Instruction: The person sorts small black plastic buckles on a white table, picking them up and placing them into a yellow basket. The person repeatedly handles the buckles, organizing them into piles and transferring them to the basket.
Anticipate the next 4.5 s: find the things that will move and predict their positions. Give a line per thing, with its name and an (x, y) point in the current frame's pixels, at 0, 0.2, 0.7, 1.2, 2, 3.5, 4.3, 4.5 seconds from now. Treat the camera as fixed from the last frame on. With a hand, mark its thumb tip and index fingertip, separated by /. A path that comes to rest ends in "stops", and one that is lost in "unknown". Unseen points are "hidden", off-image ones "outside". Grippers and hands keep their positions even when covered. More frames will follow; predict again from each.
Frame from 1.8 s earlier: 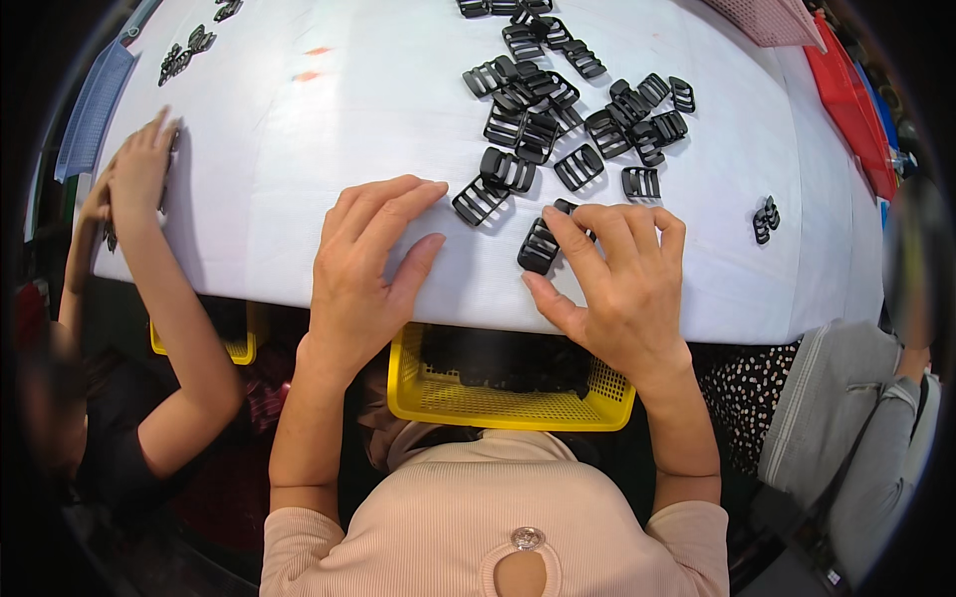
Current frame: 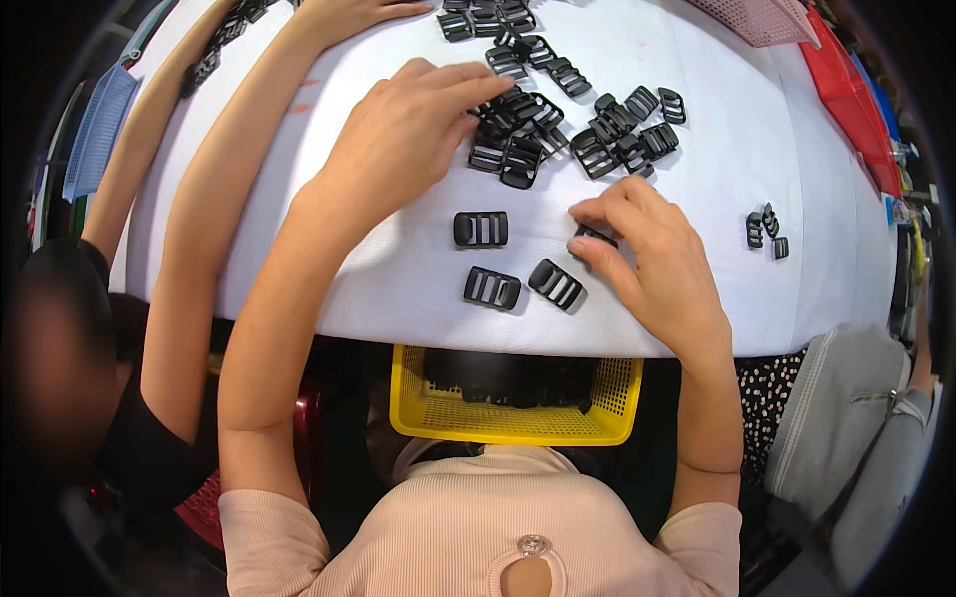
black plastic buckle: (595, 236) (617, 253) stops
black plastic buckle: (488, 151) (488, 151) (488, 151) (488, 151) (516, 177) (522, 231) stops
black plastic buckle: (485, 104) (442, 125) (395, 180) (395, 180) (395, 180) hidden hidden hidden
black plastic buckle: hidden hidden hidden hidden hidden (472, 146) (457, 176) (457, 176)
black plastic buckle: hidden hidden (486, 99) (764, 159) (763, 185) stops
black plastic buckle: hidden hidden hidden (585, 163) (585, 163) (542, 129) hidden hidden
left hand: (462, 116)/(482, 83) (433, 141)/(443, 109) (378, 151)/(384, 122) (390, 163)/(397, 133) (520, 202)/(525, 164) (472, 157)/(471, 131) (439, 169)/(441, 150) (382, 196)/(395, 161)
right hand: (579, 251)/(578, 217) (569, 212)/(570, 182) (507, 119)/(486, 90) (753, 163)/(761, 149) (657, 224)/(664, 202) (559, 125)/(552, 123) (505, 110)/(507, 108) (499, 111)/(504, 98)

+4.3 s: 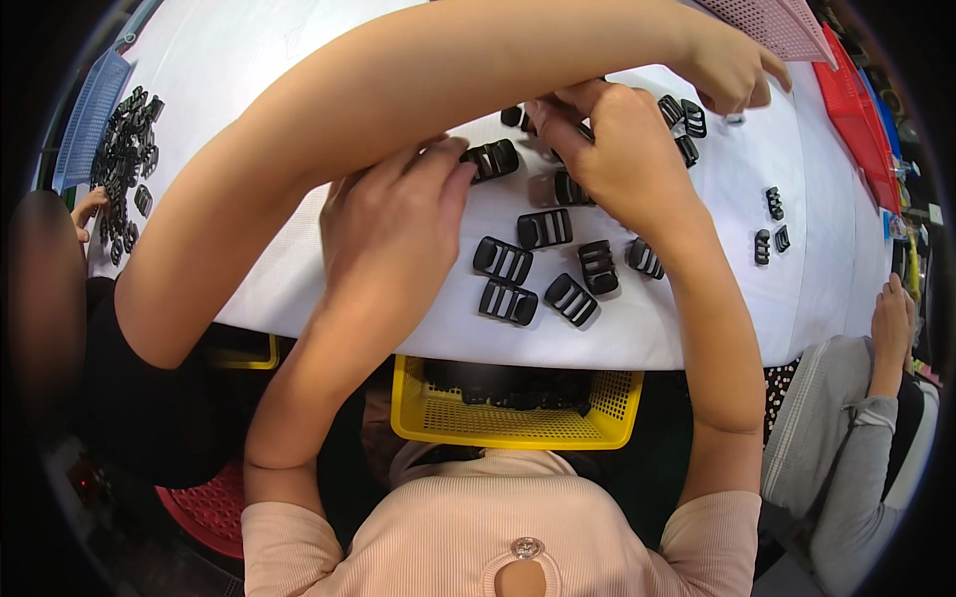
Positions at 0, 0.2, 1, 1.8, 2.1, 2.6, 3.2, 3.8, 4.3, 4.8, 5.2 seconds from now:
black plastic buckle: (490, 160) (490, 160) (490, 160) (490, 160) (490, 160) (490, 160) (490, 160) (480, 197) hidden hidden hidden
black plastic buckle: (515, 115) (513, 128) (513, 164) (513, 164) (513, 164) (513, 164) (513, 164) (513, 164) hidden hidden hidden
left hand: (456, 170)/(458, 149) (394, 199)/(409, 160) (299, 222)/(313, 160) (436, 323)/(406, 131) (446, 309)/(435, 112) (446, 318)/(439, 123) (455, 326)/(436, 127) (486, 317)/(499, 121) (534, 500)/(601, 370) (490, 242)/(511, 160) (483, 254)/(502, 194)
right hand: (530, 110)/(530, 107) (521, 111)/(526, 97) (626, 190)/(581, 155) (587, 278)/(608, 203) (644, 250)/(653, 199) (626, 218)/(603, 179) (746, 175)/(755, 141) (672, 224)/(674, 196) (572, 441)/(581, 393) (611, 133)/(593, 100) (596, 254)/(603, 212)

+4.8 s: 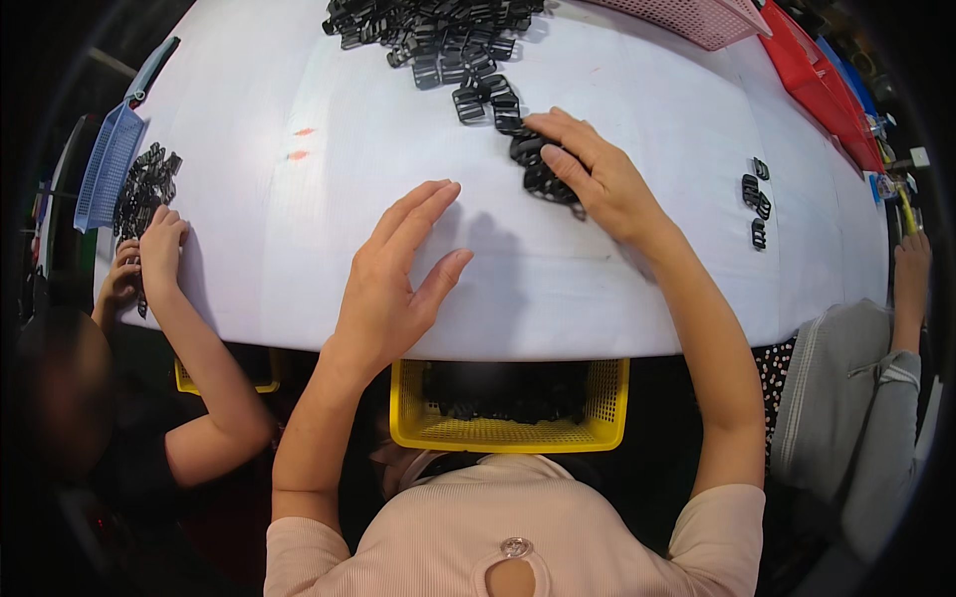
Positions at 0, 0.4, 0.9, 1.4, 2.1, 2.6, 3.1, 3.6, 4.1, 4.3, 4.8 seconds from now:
black plastic buckle: hidden (451, 241) hidden hidden (454, 282) stops
black plastic buckle: hidden (501, 230) (496, 224) (505, 255) (495, 245) stops
black plastic buckle: hidden (534, 231) (526, 225) (529, 250) stops
black plastic buckle: hidden (439, 166) (439, 166) (439, 166) (442, 166) (436, 183) (443, 214) (443, 214) (443, 214) (443, 214) (456, 222)
black plastic buckle: hidden (518, 169) (518, 169) (518, 169) (525, 167) (550, 173) (550, 173) (551, 173) (551, 173) (540, 176) hidden
black plastic buckle: hidden hidden hidden (604, 261) (604, 261) (604, 261) (604, 261) (604, 261) (580, 256) hidden hidden
left hand: (453, 257)/(458, 186) (450, 269)/(457, 216) (486, 247)/(492, 206) (494, 267)/(500, 240) (425, 178)/(428, 144) (428, 210)/(426, 166) (371, 208)/(368, 182) (368, 207)/(369, 185) (427, 246)/(407, 189) (470, 297)/(437, 185) (454, 234)/(454, 207)
right hand: (548, 151)/(533, 127) (549, 257)/(545, 219) (563, 211)/(521, 189) (601, 226)/(591, 198) (526, 184)/(528, 154) (553, 194)/(558, 176) (461, 199)/(437, 165) (543, 161)/(525, 131) (561, 224)/(569, 154) (514, 207)/(514, 136) (490, 220)/(490, 185)

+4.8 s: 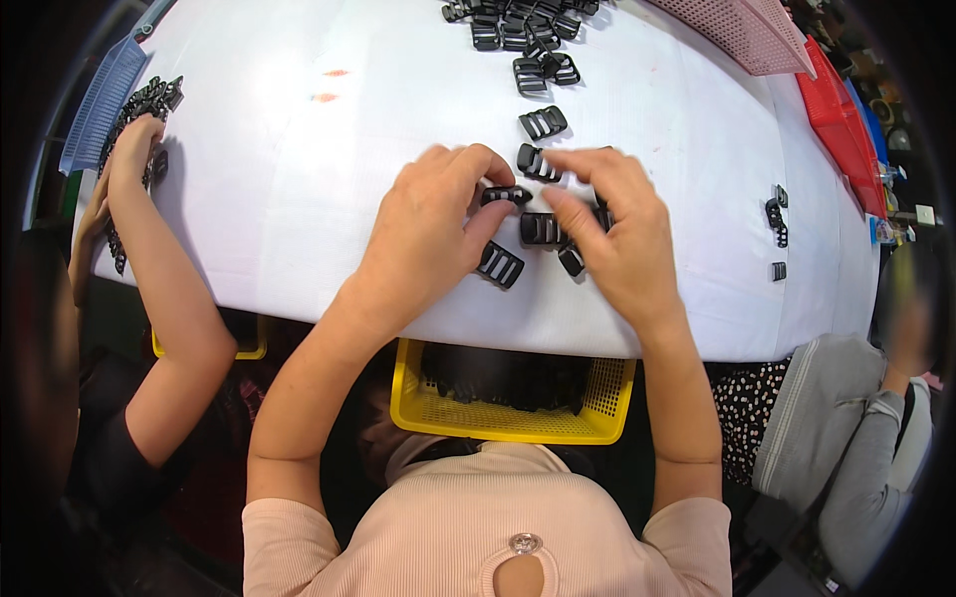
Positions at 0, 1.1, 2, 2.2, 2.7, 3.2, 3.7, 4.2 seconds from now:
black plastic buckle: (505, 196) (484, 195) hidden hidden hidden hidden hidden hidden
black plastic buckle: (542, 122) (510, 154) hidden hidden hidden hidden hidden hidden
black plastic buckle: hidden hidden hidden hidden hidden (543, 259) (506, 295) (506, 302)
black plastic buckle: hidden hidden hidden hidden hidden (579, 264) (615, 299) (621, 297)
left hand: (495, 208)/(500, 178) (478, 210)/(480, 160) (529, 94)/(520, 96) (500, 70)/(494, 48) (430, 22)/(408, 4) (466, 156)/(488, 133) (510, 301)/(524, 274) (527, 242)/(550, 215)
right hand: (544, 200)/(549, 163) (514, 217)/(502, 157) outside outside outside (608, 202)/(601, 178) (610, 293)/(617, 265) (639, 191)/(634, 175)

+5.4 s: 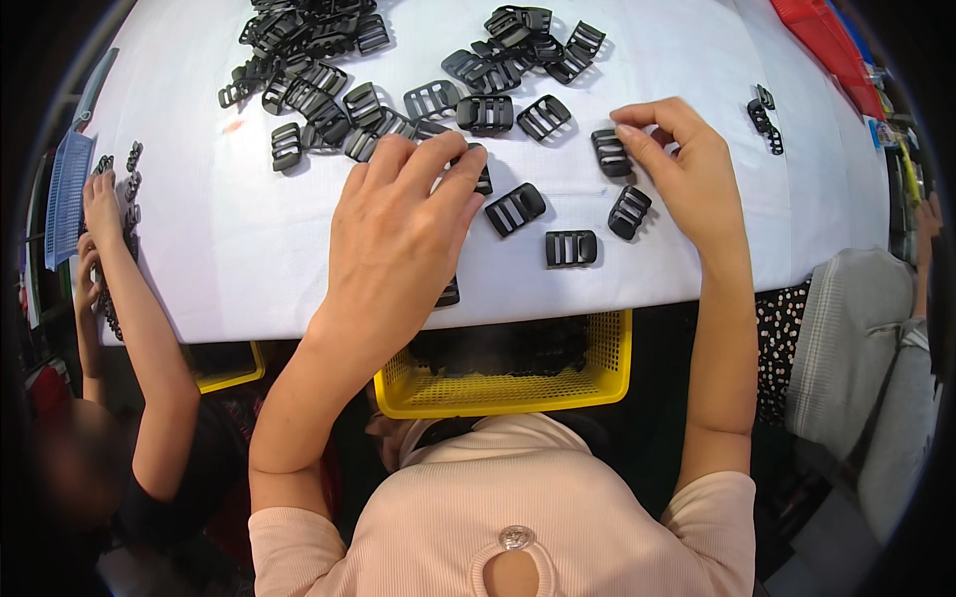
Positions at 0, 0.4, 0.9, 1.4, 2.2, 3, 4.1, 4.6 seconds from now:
black plastic buckle: (478, 173) (478, 208) stops
black plastic buckle: (544, 116) (550, 123) (574, 132) hidden hidden hidden hidden hidden
black plastic buckle: (484, 113) (484, 113) (484, 113) (486, 133) hidden hidden hidden hidden
black plastic buckle: hidden hidden hidden (424, 142) (449, 159) (474, 161) stops
black plastic buckle: hidden hidden hidden hidden (376, 158) hidden (373, 218) (380, 205)
black plastic buckle: hidden hidden hidden hidden hidden (395, 137) (399, 167) (399, 167)
black plastic buckle: hidden hidden hidden (433, 99) (433, 99) (433, 109) (437, 131) (437, 131)
left hand: (466, 202)/(480, 156) (462, 139)/(471, 104) (458, 130)/(478, 95) (363, 184)/(371, 148) (372, 196)/(366, 155) (397, 151)/(390, 146) (338, 242)/(342, 196) (356, 239)/(365, 202)
right hand: (627, 134)/(620, 115) (561, 133)/(566, 118) (529, 131)/(527, 99) (507, 158)/(511, 127) (480, 154)/(476, 144) (458, 84)/(448, 56) (586, 196)/(582, 117) (478, 131)/(443, 92)

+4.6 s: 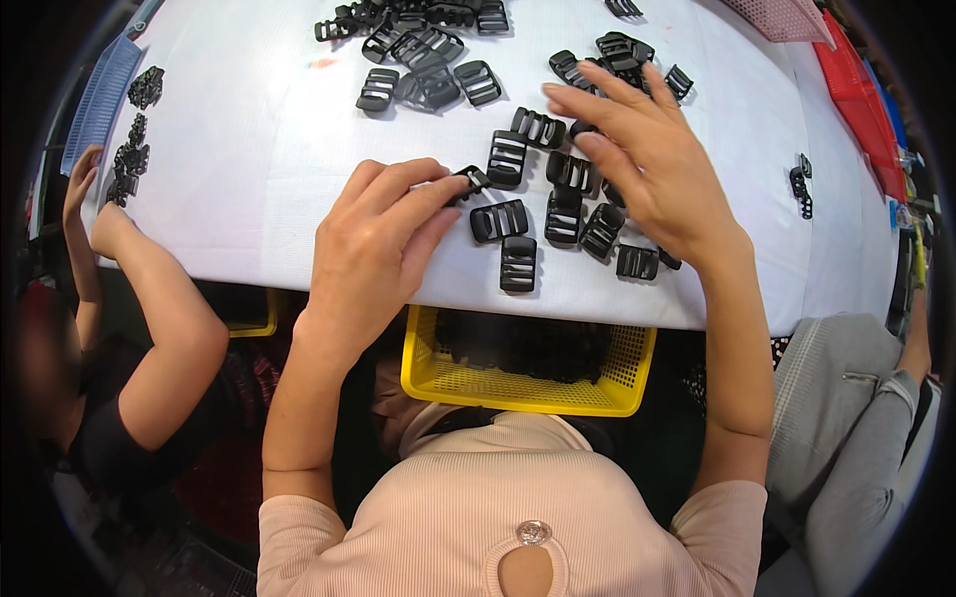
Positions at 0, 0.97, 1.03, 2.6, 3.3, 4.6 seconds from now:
black plastic buckle: hidden hidden hidden hidden (542, 172) (583, 227)
left hand: (437, 209)/(457, 176) (511, 314)/(503, 121) (515, 317)/(510, 123) (516, 179)/(540, 113) (534, 183)/(556, 145) (559, 123)/(562, 99)
right hand: (580, 140)/(556, 95) (570, 267)/(606, 147) (570, 257)/(604, 141) (622, 58)/(615, 33) (669, 232)/(659, 201) (688, 192)/(685, 172)

